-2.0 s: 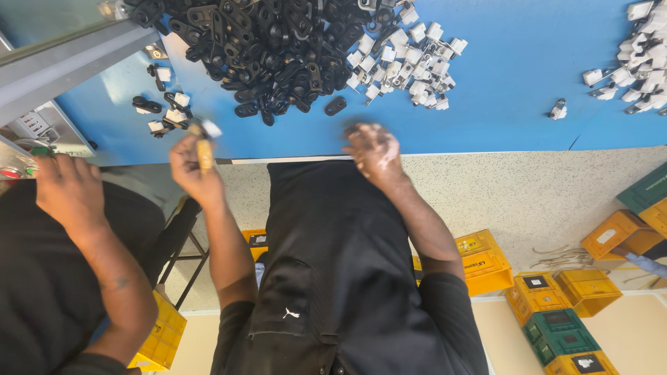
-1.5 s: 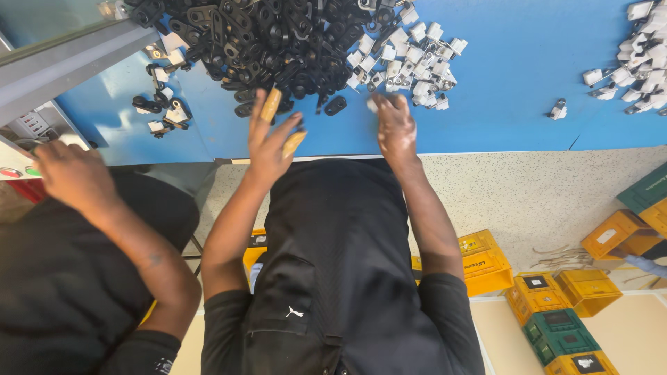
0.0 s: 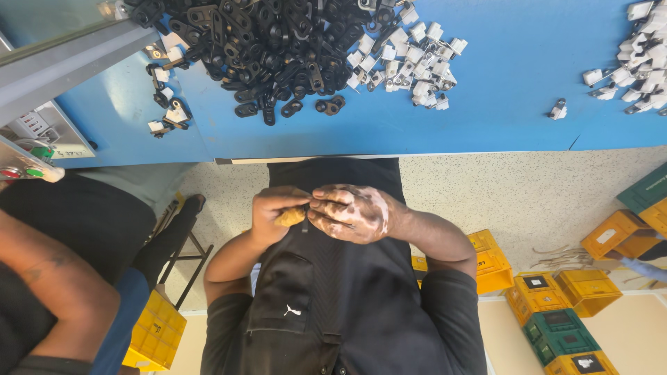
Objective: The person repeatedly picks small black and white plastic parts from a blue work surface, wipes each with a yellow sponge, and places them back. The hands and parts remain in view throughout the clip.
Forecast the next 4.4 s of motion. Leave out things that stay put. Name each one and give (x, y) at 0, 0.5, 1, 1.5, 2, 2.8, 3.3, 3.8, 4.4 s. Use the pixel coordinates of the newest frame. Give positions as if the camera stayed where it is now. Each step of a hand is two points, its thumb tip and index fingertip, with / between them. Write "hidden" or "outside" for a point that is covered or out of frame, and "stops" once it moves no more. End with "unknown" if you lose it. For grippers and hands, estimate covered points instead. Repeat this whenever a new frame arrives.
black plastic link: (306, 217) (318, 207) (315, 216) (308, 225) (298, 228) (289, 231) (287, 223) (289, 188) (131, 83)
white plastic clip: hidden (325, 217) (329, 228) (318, 238) (310, 239) (297, 240) (294, 233) (296, 200) hidden
left hand: (306, 210)/(309, 200) (315, 216)/(306, 198) (315, 232)/(305, 210) (293, 231)/(286, 217) (294, 243)/(282, 220) (283, 243)/(274, 220) (284, 223)/(280, 204) (286, 191)/(281, 182) (268, 140)/(258, 132)
right hand: (321, 219)/(317, 213) (323, 213)/(330, 213) (323, 232)/(326, 218) (311, 238)/(331, 230) (309, 238)/(308, 236) (295, 232)/(316, 237) (290, 226)/(295, 221) (293, 204)/(289, 188) (420, 69)/(436, 38)

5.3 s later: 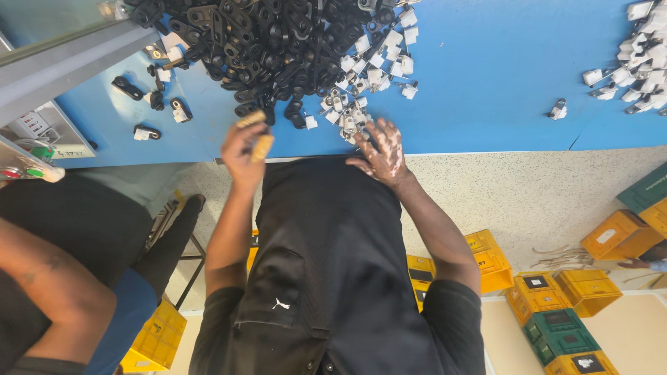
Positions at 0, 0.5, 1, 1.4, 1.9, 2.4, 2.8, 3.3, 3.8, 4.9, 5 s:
pile of black plastic parts: (269, 50) (269, 50) (252, 52) (238, 53) (241, 62) (258, 65) stops
black plastic link: hidden hidden hidden hidden hidden hidden hidden hidden (269, 127) (286, 205) (285, 207)
white plastic clip: hidden hidden hidden hidden hidden (325, 121) (325, 121) (325, 121) (324, 120) (298, 199) (298, 201)
left hand: (268, 131)/(261, 120) (147, 14)/(142, 3) unknown
right hand: (342, 155)/(351, 127) (334, 133)/(335, 88) unknown

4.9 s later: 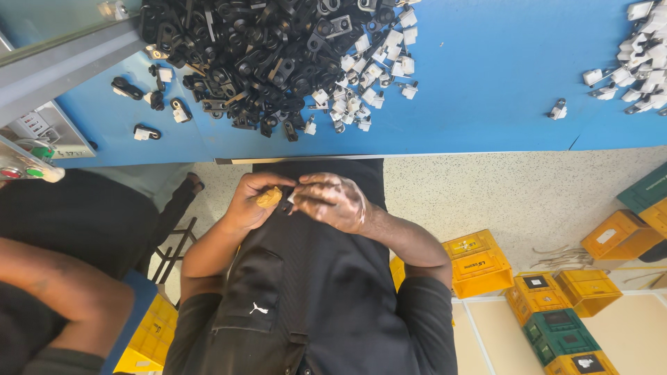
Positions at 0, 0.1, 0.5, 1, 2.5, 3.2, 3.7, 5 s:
black plastic link: (283, 203) (281, 205) (285, 207) (287, 205) (280, 228) (280, 192) (143, 92) (143, 92)
white plastic clip: (294, 197) (294, 199) (294, 207) (293, 217) (290, 236) (283, 204) (142, 99) (142, 99)
black plastic link: (290, 130) (290, 130) (290, 130) (290, 130) (290, 130) (290, 130) (290, 130) (289, 199)
white plastic clip: (310, 127) (310, 127) (310, 127) (310, 127) (310, 127) (310, 127) (305, 128) (297, 203)
left hand: (278, 193)/(288, 185) (276, 196)/(288, 190) (285, 204)/(288, 193) (284, 209)/(276, 187) (280, 235)/(276, 217) (275, 195)/(270, 186) (259, 157)/(264, 142) (281, 192)/(294, 182)
right hand: (303, 207)/(302, 202) (302, 214)/(304, 212) (302, 208)/(300, 206) (293, 212)/(307, 214) (301, 232)/(308, 232) (286, 208)/(280, 192) (312, 141)/(301, 126) (310, 208)/(304, 200)

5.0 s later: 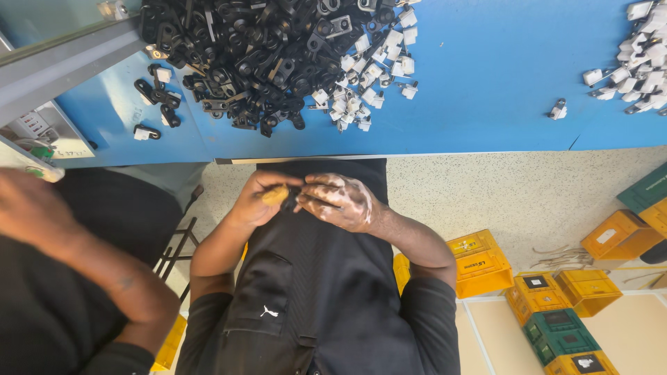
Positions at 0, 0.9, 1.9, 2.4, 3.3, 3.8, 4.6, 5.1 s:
black plastic link: (291, 199) (298, 209) (283, 220) (291, 220) (207, 142) stops
white plastic clip: (299, 203) (303, 220) (298, 227) (294, 234) (214, 140) stops
black plastic link: hidden hidden hidden hidden hidden (283, 167) (298, 209) (298, 211)
white plastic clip: hidden hidden hidden hidden hidden (323, 199) (304, 207) (305, 218)
left hand: (282, 191)/(295, 182) (295, 225)/(287, 199) (286, 234)/(268, 216) (284, 234)/(274, 218) (288, 137)/(281, 126) (275, 171)/(273, 153) (290, 213)/(298, 198) (296, 214)/(294, 204)
right hand: (311, 208)/(305, 200) (303, 213)/(305, 204) (297, 229)/(299, 217) (299, 230)/(299, 223) (335, 132)/(328, 117) (335, 203)/(322, 193) (311, 214)/(312, 207) (305, 215)/(304, 209)

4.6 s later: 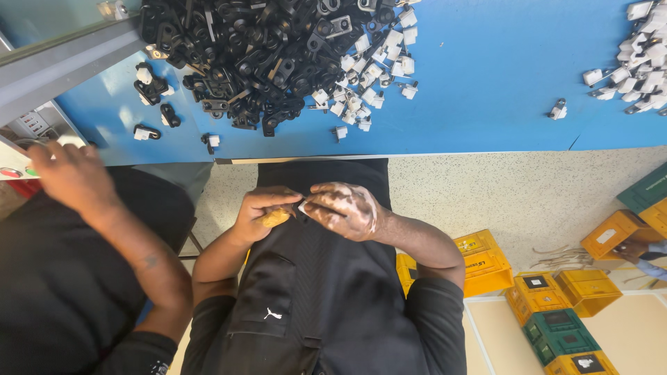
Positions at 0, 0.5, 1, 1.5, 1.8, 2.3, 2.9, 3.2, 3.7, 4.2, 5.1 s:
black plastic link: (298, 209) (298, 211) (301, 222) (306, 217) (310, 220) (312, 218) (299, 221) (295, 222) (288, 209) (175, 112) hidden
white plastic clip: (304, 207) (305, 219) (306, 228) (314, 223) (320, 231) (312, 234) (302, 238) (300, 233) (292, 220) (167, 120) hidden
white plastic clip: (341, 132) (341, 132) (341, 132) (341, 132) (341, 132) (341, 132) (341, 132) (341, 132) (341, 132) (337, 132) (314, 209)
left hand: (290, 213)/(297, 199) (295, 215)/(293, 205) (298, 228)/(297, 215) (301, 227)/(293, 210) (299, 230)/(290, 214) (291, 236)/(279, 229) (294, 235)/(279, 211) (287, 229)/(275, 207) (278, 205)/(272, 192) (203, 140)/(188, 131) (244, 136)/(230, 127)
right hand: (311, 215)/(312, 208) (305, 216)/(304, 210) (305, 235)/(317, 221) (309, 232)/(324, 219) (307, 242)/(310, 222) (302, 241)/(307, 225) (296, 230)/(312, 229) (294, 241)/(304, 224) (289, 224)/(293, 204) (336, 146)/(325, 133) (332, 235)/(313, 221)

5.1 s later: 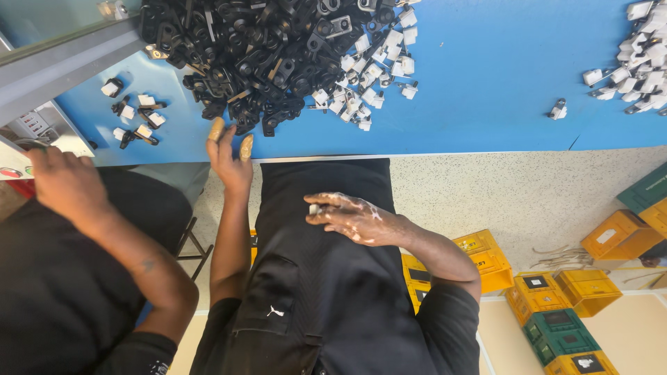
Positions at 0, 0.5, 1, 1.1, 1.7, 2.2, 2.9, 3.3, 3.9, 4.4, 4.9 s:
black plastic link: (243, 126) (270, 180) (283, 209) (281, 212) (281, 209) (289, 217) (297, 224) (284, 214) (280, 233) (264, 231) (256, 173)
white plastic clip: (315, 209) (305, 191) (288, 212) (288, 213) (287, 217) (301, 226) (311, 235) (294, 224) (287, 237) (277, 237) (263, 184)
left hand: (244, 136)/(231, 128) (275, 188)/(269, 167) (277, 216)/(285, 201) (277, 211)/(288, 203) (284, 211)/(282, 204) (290, 225)/(286, 197) (293, 238)/(285, 215) (284, 227)/(266, 203) (283, 234)/(269, 224) (257, 237)/(241, 228) (246, 183)/(241, 176)
right hand: (333, 236)/(313, 221) (311, 197)/(305, 189) (294, 220)/(294, 215) (295, 226)/(292, 222) (294, 213)/(306, 212) (303, 221)/(305, 215) (303, 232)/(306, 223) (292, 220)/(303, 215) (297, 230)/(317, 231) (286, 232)/(308, 231) (287, 201)/(302, 190)

